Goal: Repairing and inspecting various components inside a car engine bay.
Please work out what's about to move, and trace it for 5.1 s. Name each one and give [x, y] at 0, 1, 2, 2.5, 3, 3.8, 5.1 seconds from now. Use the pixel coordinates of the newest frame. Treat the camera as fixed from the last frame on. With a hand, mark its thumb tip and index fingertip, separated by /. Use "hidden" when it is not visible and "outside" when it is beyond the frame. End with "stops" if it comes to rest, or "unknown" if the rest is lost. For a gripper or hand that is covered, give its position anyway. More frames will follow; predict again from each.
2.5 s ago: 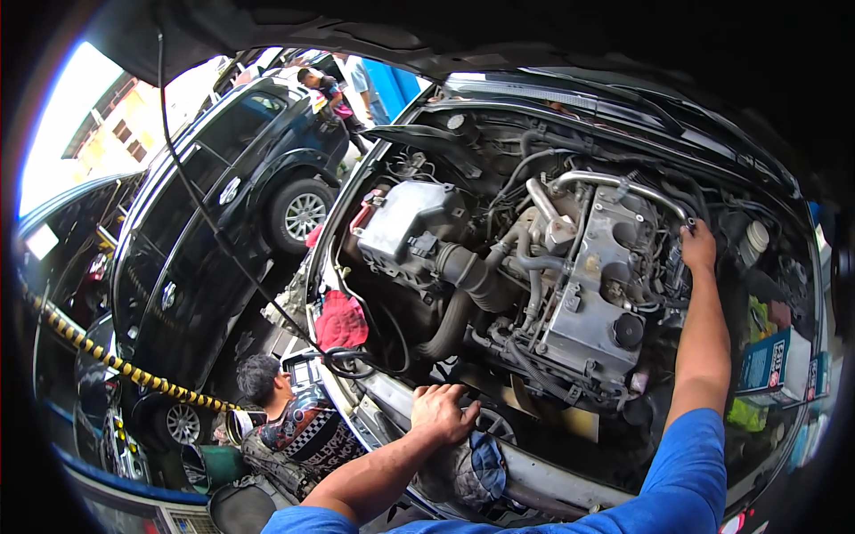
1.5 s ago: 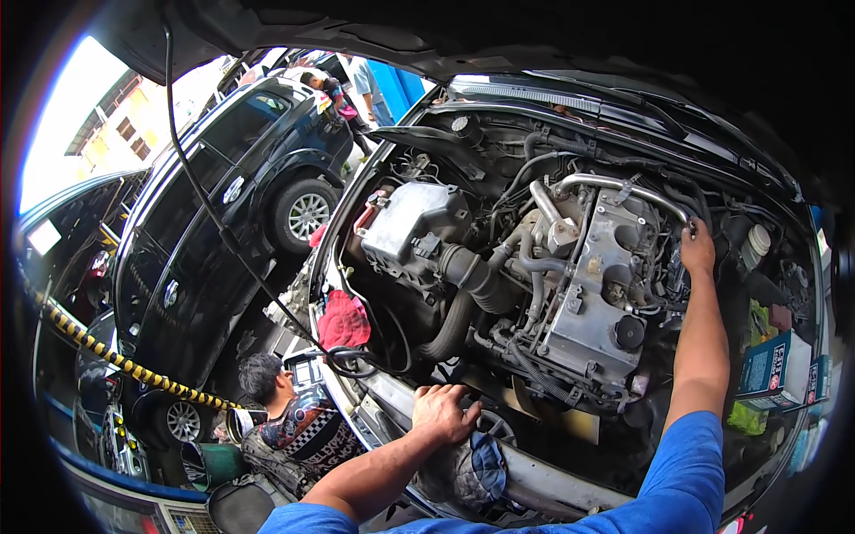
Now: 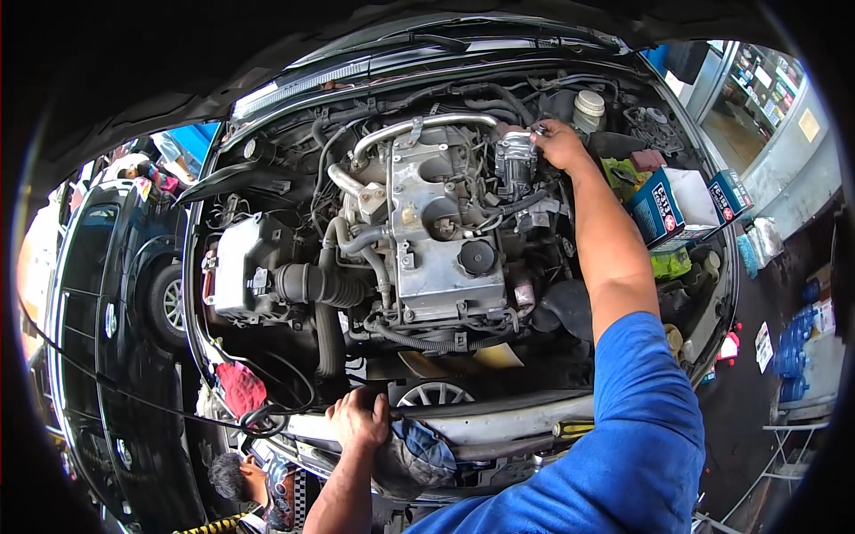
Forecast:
chrome socket wrench with extension: [538, 131] [520, 131] [534, 129] hidden hidden hidden [519, 130]
right hand: [528, 136]/[531, 129] [526, 138]/[527, 127] [542, 132]/[546, 119] unknown

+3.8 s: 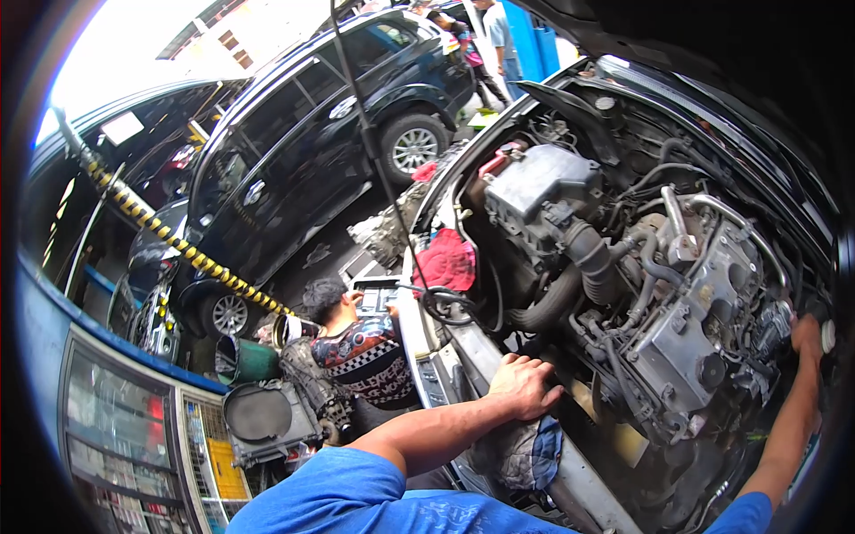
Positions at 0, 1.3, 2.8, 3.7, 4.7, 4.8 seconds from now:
left hand: [558, 388]/[546, 371] [542, 387]/[536, 370] [539, 387]/[533, 368] [539, 388]/[532, 370] [548, 379]/[538, 359] [547, 376]/[536, 357]
right hand: [799, 325]/[806, 319] [783, 323]/[792, 323] [798, 300]/[804, 307] [790, 310]/[800, 313] [800, 295]/[806, 301] [792, 306]/[799, 307]

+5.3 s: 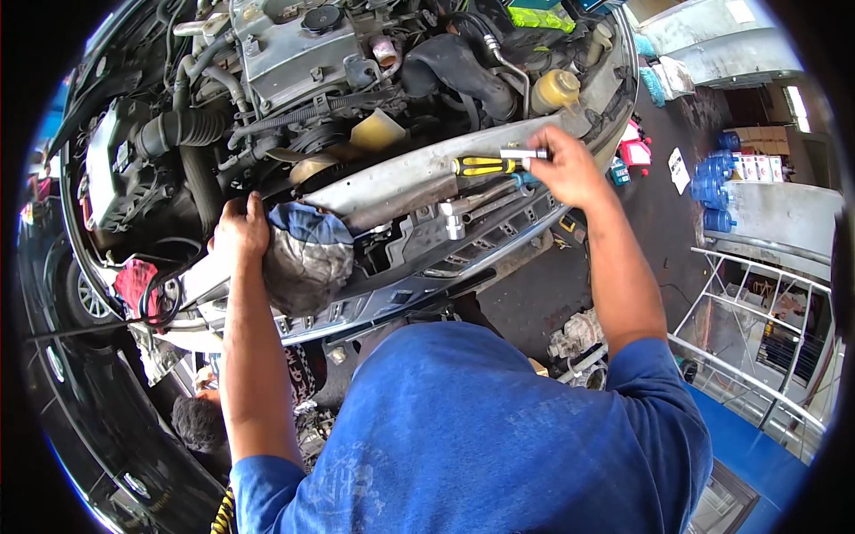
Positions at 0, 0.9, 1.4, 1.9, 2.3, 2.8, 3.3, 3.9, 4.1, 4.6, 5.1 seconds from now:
chrome socket wrench with extension: [524, 154] [441, 203] [582, 145] [548, 150] [578, 136] outside outside [202, 1] outside outside outside
left hand: [254, 193]/[239, 203] [314, 300]/[305, 289] [410, 286]/[403, 265] [334, 309]/[326, 294] [276, 294]/[269, 283] [243, 210]/[226, 213] [248, 216]/[233, 223] [248, 219]/[230, 223] stops
right hand: [521, 162]/[524, 149] [440, 240]/[439, 232] [563, 136]/[578, 139] [551, 132]/[560, 142] [601, 113]/[602, 108] outside outside outside outside outside outside

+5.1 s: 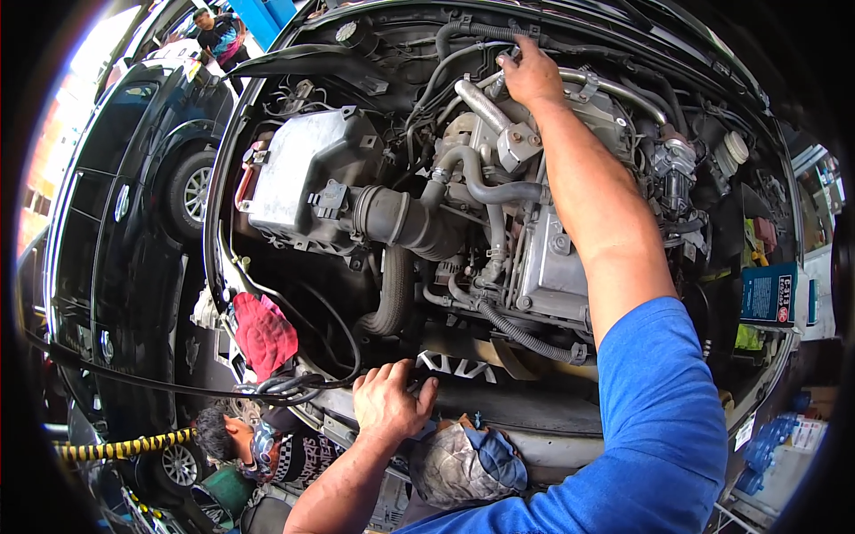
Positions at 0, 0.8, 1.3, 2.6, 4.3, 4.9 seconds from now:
chrome socket wrench with extension: [512, 56] [507, 63] [521, 59] [538, 40] hidden hidden
right hand: [505, 57]/[518, 33] [503, 56]/[520, 34] [505, 56]/[515, 35] [535, 32]/[551, 17] unknown

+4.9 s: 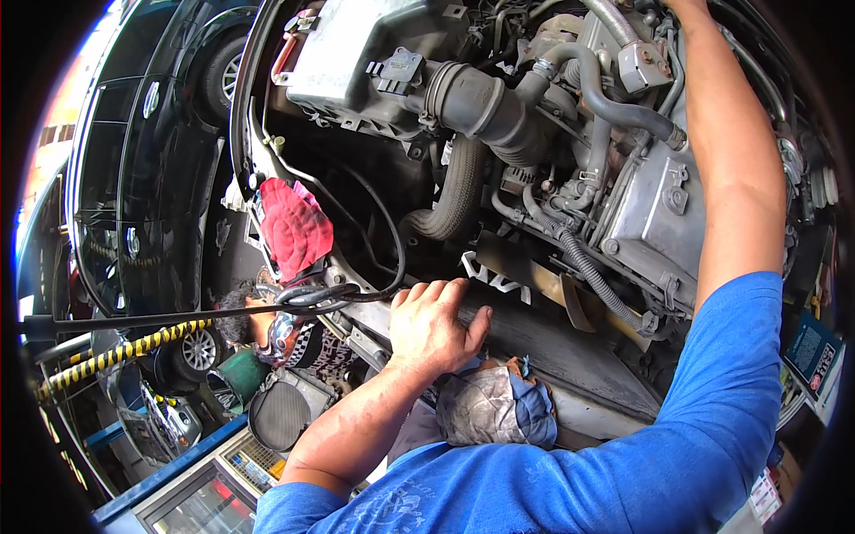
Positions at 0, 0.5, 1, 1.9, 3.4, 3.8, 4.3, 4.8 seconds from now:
chrome socket wrench with extension: hidden hidden outside outside [660, 457] [567, 472] [527, 449] [521, 351]
left hand: [482, 312]/[461, 282] [482, 310]/[462, 280] [475, 313]/[456, 284] [447, 290]/[429, 270] [485, 282]/[460, 248] [542, 483]/[568, 457] [506, 454]/[510, 437] [502, 365]/[509, 345]

